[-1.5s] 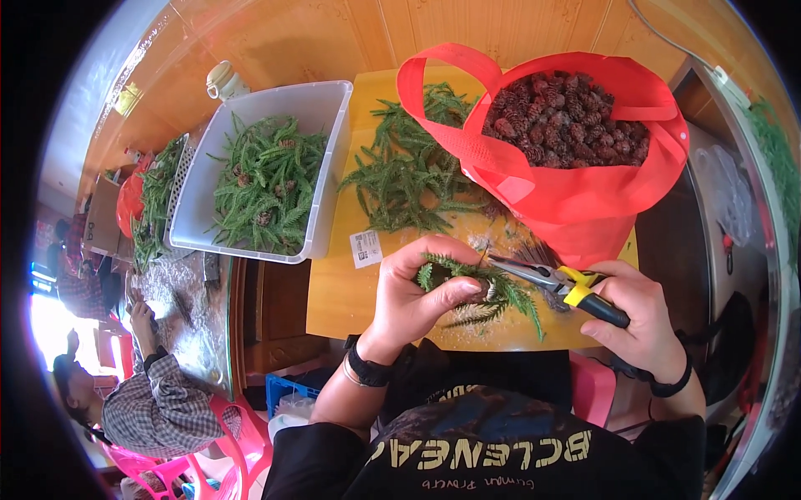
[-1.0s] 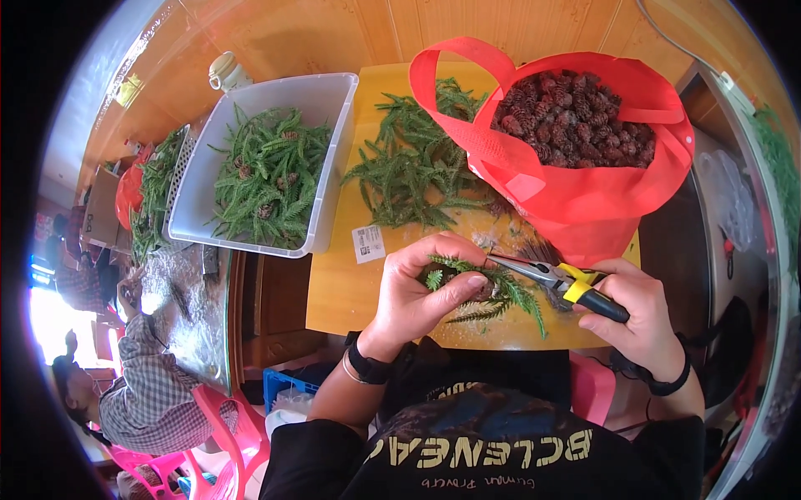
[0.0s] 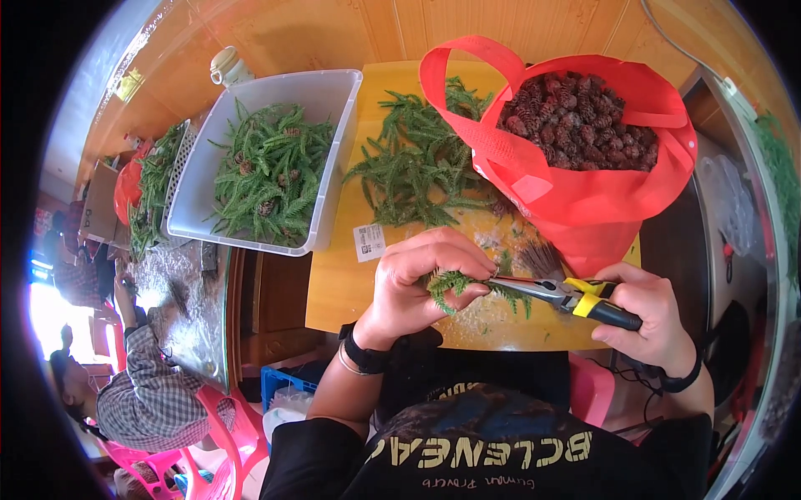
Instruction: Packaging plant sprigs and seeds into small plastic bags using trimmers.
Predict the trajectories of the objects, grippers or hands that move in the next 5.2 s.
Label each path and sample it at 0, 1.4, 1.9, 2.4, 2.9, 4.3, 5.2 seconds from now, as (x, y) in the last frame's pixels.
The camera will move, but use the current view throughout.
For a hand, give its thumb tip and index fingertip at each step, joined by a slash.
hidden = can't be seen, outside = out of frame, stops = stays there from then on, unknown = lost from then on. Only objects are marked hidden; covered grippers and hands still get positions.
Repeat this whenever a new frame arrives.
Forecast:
yellow and black needle-nose pliers: (576, 297) (569, 350) (576, 274) (563, 284) (567, 287) (564, 288) (585, 285)
green sprig bundle with pine cone: (476, 287) (468, 317) (465, 304) (463, 292) stops
left hand: (486, 291)/(478, 276) (481, 333)/(473, 310) unknown
right hand: (590, 344)/(616, 318) (627, 374)/(627, 376) (586, 346)/(600, 303) (579, 326)/(603, 299) (582, 326)/(621, 302) (577, 325)/(610, 303) (588, 329)/(619, 296)

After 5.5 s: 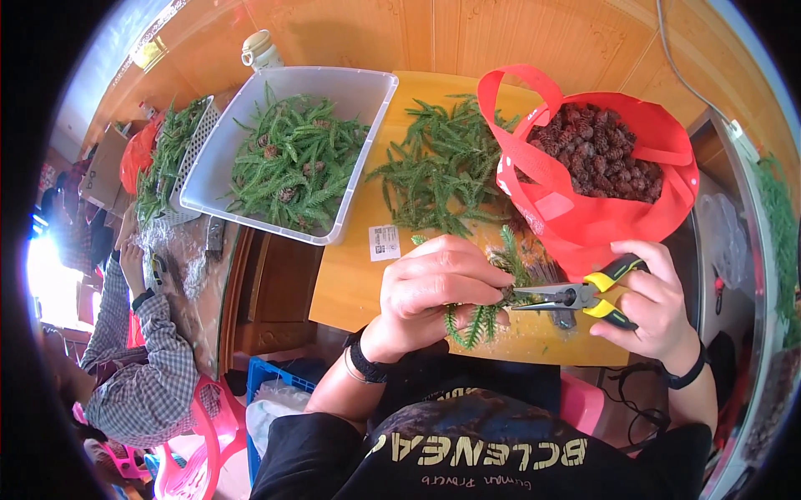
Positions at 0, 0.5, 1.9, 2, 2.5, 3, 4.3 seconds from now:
green sprig bundle with pine cone: (493, 297) (488, 308) (508, 294) (508, 298) (494, 320) (496, 329) (492, 322)
left hand: (505, 323)/(492, 293) (504, 328)/(497, 302) (500, 327)/(503, 312) (502, 330)/(505, 315) (503, 341)/(498, 316) (501, 333)/(497, 316) (481, 299)/(488, 288)
right hand: (595, 330)/(629, 307) (596, 329)/(622, 302) (605, 333)/(630, 302) (606, 333)/(630, 302) (609, 335)/(631, 303) (601, 341)/(623, 310) (601, 346)/(627, 318)

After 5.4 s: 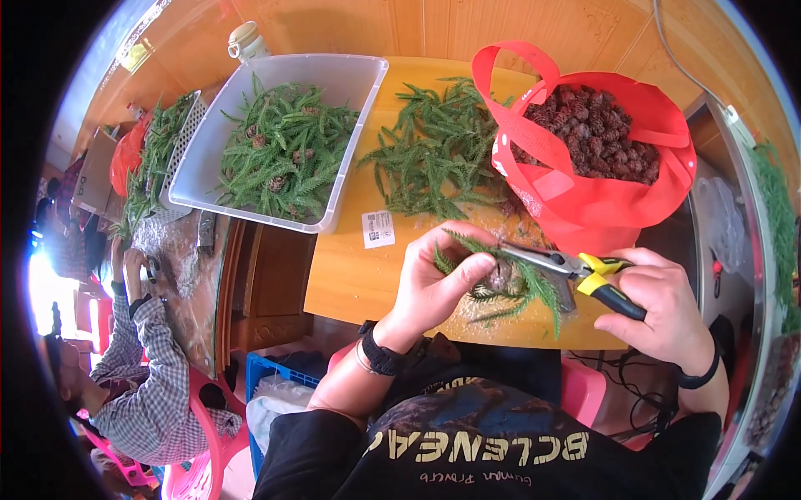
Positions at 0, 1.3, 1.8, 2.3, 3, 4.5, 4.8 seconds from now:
yellow and black needle-nose pliers: (583, 272) (579, 216) (579, 223) (577, 219) (582, 222) (587, 234) (590, 243)
green sprig bundle with pine cone: (501, 278) (518, 252) (511, 249) (512, 246) (511, 266) (516, 297) (519, 298)
left hand: (491, 263)/(488, 244) (519, 282)/(499, 208) (483, 262)/(471, 198) (466, 235)/(453, 200) (495, 266)/(488, 241) (487, 285)/(475, 236) (506, 313)/(504, 285)
right hand: (596, 325)/(615, 297) (547, 270)/(550, 241) (536, 274)/(544, 248) (539, 265)/(548, 244) (544, 267)/(549, 241) (551, 285)/(553, 269) (552, 291)/(559, 264)

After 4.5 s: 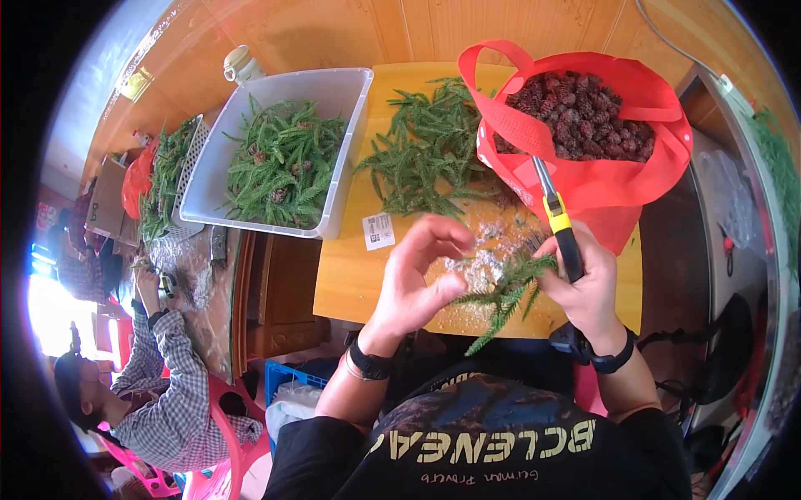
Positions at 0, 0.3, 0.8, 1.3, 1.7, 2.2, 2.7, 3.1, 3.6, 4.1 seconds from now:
yellow and black needle-nose pliers: (557, 215) (574, 217) (627, 248) (624, 295) (624, 280) (599, 292) (600, 284) (612, 289) stops
green sprig bundle with pine cone: (511, 287) (513, 288) (290, 143) hidden hidden hidden hidden hidden hidden hidden
thin brown wire: hidden hidden hidden hidden hidden hidden hidden hidden (532, 263) (524, 246)
left hand: (473, 276)/(461, 229) (498, 304)/(495, 276) (263, 161)/(271, 154) (196, 157)/(197, 155) (343, 184)/(354, 155) (498, 243)/(506, 222) (499, 235)/(502, 235) (510, 246)/(509, 242) (487, 203)/(498, 195) (495, 232)/(495, 211)
right hand: (546, 274)/(546, 257) (547, 279)/(552, 252) (611, 315)/(625, 290) (630, 353)/(636, 323) (637, 302)/(647, 299) (615, 323)/(624, 309) (599, 297)/(604, 277) (545, 266)/(547, 254) (554, 275)/(553, 266) (538, 261)/(530, 253)

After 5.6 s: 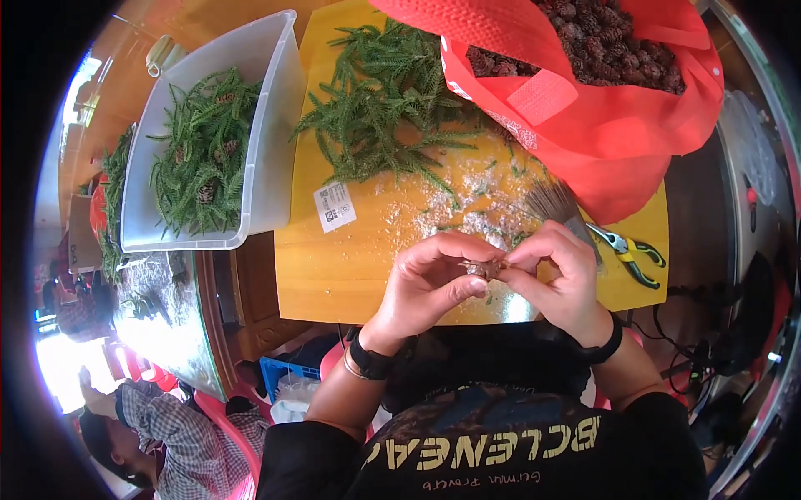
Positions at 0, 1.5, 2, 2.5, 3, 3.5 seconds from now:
small brown pine cone: (486, 267) (483, 279) (483, 257) (475, 261) (496, 282) (491, 278)
thin brown wire: (488, 264) hidden (505, 254) (500, 261) (509, 277) (507, 276)
left hand: (482, 290)/(488, 253) (481, 259)/(499, 263) (483, 255)/(492, 243) (457, 259)/(476, 245) (487, 282)/(503, 266) (483, 276)/(499, 261)
right hand: (501, 275)/(515, 261) (519, 283)/(467, 245) (526, 263)/(505, 222) (536, 272)/(498, 240) (511, 255)/(514, 251) (514, 255)/(499, 241)

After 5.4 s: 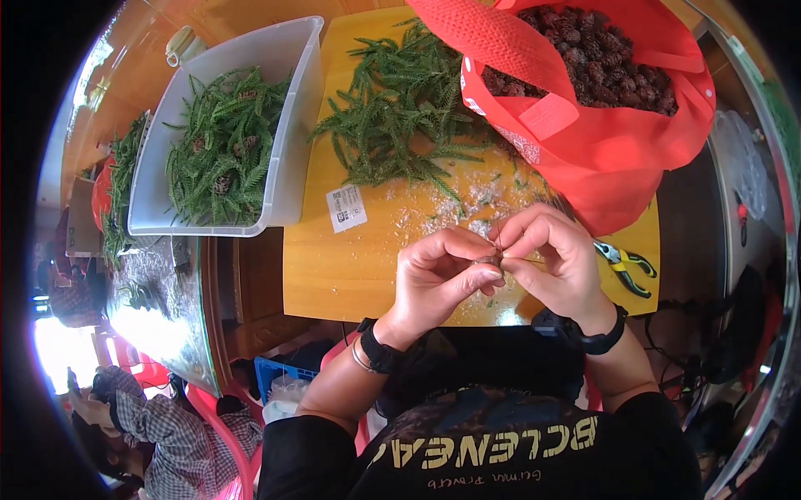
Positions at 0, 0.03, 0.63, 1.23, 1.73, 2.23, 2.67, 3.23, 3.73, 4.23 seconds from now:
yellow and black needle-nose pliers: (618, 259) (618, 259) (618, 259) (615, 255) (645, 261) (595, 300) (612, 295) (571, 274) (568, 276) (568, 265)
small brown pine cone: (488, 260) (488, 261) (487, 263) (486, 275) (485, 268) (471, 269) (465, 275) (471, 284) (477, 284) (474, 261)
thin brown wire: (503, 252) (503, 253) (504, 253) (492, 259) (495, 252) (486, 249) (482, 254) (478, 252) (476, 245) (479, 221)
left hand: (489, 275)/(487, 258) (488, 274)/(487, 257) (482, 267)/(474, 252) (457, 267)/(473, 255) (463, 267)/(480, 239) (445, 271)/(453, 247) (439, 276)/(448, 252) (444, 276)/(458, 255) (454, 280)/(462, 260) (478, 270)/(467, 253)
right hand: (504, 268)/(518, 263) (504, 265)/(518, 262) (561, 287)/(565, 240) (623, 280)/(631, 252) (654, 290)/(658, 264) (611, 347)/(601, 279) (625, 348)/(601, 323) (579, 314)/(596, 291) (574, 314)/(594, 290) (574, 300)/(600, 283)

